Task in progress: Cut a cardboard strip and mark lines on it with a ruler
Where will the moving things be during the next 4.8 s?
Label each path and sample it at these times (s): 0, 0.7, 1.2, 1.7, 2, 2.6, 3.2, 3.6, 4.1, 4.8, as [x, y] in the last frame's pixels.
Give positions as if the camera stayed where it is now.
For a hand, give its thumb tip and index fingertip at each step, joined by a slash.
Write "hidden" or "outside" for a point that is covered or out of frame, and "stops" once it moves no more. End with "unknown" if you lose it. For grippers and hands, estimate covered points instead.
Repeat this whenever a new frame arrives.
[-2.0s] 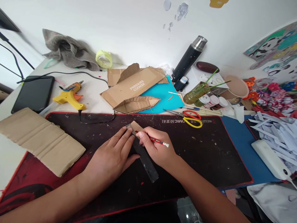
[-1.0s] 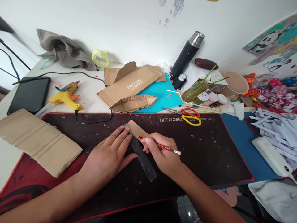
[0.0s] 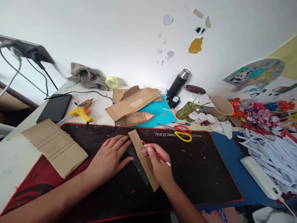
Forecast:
narrow cardboard strip: [143, 158] [138, 160] [137, 155] [137, 155] [137, 155] [137, 155] [137, 155] [137, 155] [136, 161] [145, 156]
clear plastic ruler: [135, 160] [132, 155] stops
red pencil: [156, 154] [164, 143] [151, 140] [150, 140] [161, 134] [165, 135] [162, 136] [161, 140] [160, 149] [163, 147]
left hand: [133, 156]/[132, 140] [133, 161]/[137, 154] [136, 166]/[140, 158] [137, 165]/[141, 157] [136, 164]/[141, 157] [128, 152]/[132, 146] [132, 150]/[132, 148] [134, 155]/[132, 146] [133, 160]/[141, 151] [138, 183]/[144, 153]
right hand: [149, 146]/[143, 148] [157, 135]/[151, 142] [143, 133]/[137, 142] [142, 134]/[137, 145] [158, 125]/[151, 134] [162, 125]/[155, 133] [157, 128]/[151, 133] [155, 131]/[149, 134] [151, 142]/[147, 142] [155, 146]/[151, 140]

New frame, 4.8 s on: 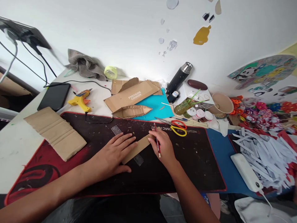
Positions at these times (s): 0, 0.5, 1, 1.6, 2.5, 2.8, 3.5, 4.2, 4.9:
narrow cardboard strip: [138, 147] [142, 138] [155, 135] [140, 149] [139, 151] [139, 151] [138, 151] [135, 151] [135, 152]
clear plastic ruler: [127, 145] [127, 145] [120, 143] [120, 143] [113, 146] [115, 145] [122, 149] [116, 142] [122, 145]
red pencil: [157, 140] [166, 146] [167, 146] [155, 157] [157, 146] [156, 147] [153, 151] stops
left hand: [131, 170]/[139, 144] [130, 141]/[133, 132] [130, 142]/[133, 134] [137, 149]/[142, 141] [117, 147]/[118, 149] [120, 144]/[124, 151] [133, 153]/[140, 152] [126, 145]/[133, 144] [136, 147]/[140, 148]
right hand: [150, 138]/[147, 132] [159, 141]/[156, 137] [158, 143]/[159, 138] [146, 155]/[144, 149] [148, 144]/[146, 139] [149, 144]/[146, 140] [144, 148]/[140, 144] [142, 149]/[139, 146] [143, 149]/[141, 148]

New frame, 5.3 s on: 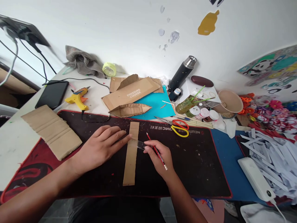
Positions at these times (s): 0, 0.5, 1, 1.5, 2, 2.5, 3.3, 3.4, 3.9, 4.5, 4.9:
clear plastic ruler: [123, 140] [123, 144] [122, 153] [124, 153] [121, 151] [121, 151] [121, 151] [123, 151] [126, 150] [128, 149] [129, 148]
red pencil: [157, 151] [155, 151] [159, 144] [148, 145] stops
left hand: [117, 143]/[133, 137] [112, 145]/[127, 139] [117, 149]/[130, 146] [120, 148]/[132, 145] [118, 147]/[130, 144] [118, 146]/[130, 144] [118, 147]/[131, 144] [118, 147]/[131, 144] [120, 148]/[133, 142] [123, 146]/[135, 140] [124, 146]/[134, 140]
right hand: [146, 146]/[143, 144] [146, 146]/[142, 144] [151, 136]/[145, 135] [140, 140]/[136, 137] [139, 141]/[135, 137] [140, 140]/[136, 137] stops

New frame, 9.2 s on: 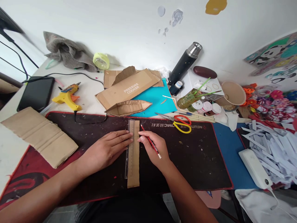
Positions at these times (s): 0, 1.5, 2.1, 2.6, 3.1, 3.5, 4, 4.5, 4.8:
clear plastic ruler: [130, 149] [130, 149] [130, 149] [130, 149] [130, 149] [130, 149] [126, 154] [130, 150] [130, 151]
red pencil: [151, 141] [150, 133] [148, 131] [147, 131] [147, 132] [146, 131] [151, 131] [151, 131] [148, 132]
left hand: [126, 148]/[136, 141] [125, 147]/[137, 139] [124, 147]/[136, 140] [125, 147]/[135, 140] [125, 147]/[134, 140] [125, 147]/[135, 140] [120, 144]/[125, 141] [127, 148]/[131, 146] [128, 148]/[129, 147]
right hand: [142, 137]/[137, 134] [143, 126]/[135, 127] [142, 122]/[133, 128] [141, 124]/[132, 128] [140, 124]/[132, 128] [140, 124]/[132, 129] [147, 123]/[137, 127] [146, 123]/[136, 127] [141, 125]/[133, 129]

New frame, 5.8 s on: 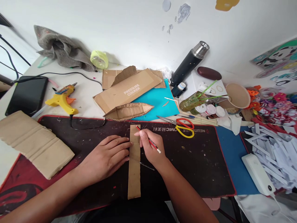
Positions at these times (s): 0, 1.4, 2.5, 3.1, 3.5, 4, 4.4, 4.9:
clear plastic ruler: [130, 157] [130, 157] [134, 160] [137, 156] [137, 157] [138, 156] [140, 155] [141, 154]
red pencil: [148, 139] [150, 139] [164, 141] [162, 141] stops
left hand: [129, 156]/[129, 154] [129, 156]/[129, 154] [123, 159]/[135, 154] [126, 154]/[137, 149] [127, 153]/[138, 149] [133, 149]/[139, 142] [134, 151]/[142, 142] [136, 151]/[139, 140]
right hand: [141, 131]/[133, 135] [143, 131]/[134, 135] [162, 133]/[148, 133] [158, 133]/[146, 134] [158, 133]/[145, 134] [162, 134]/[145, 133] [160, 133]/[145, 135] [158, 133]/[145, 134]

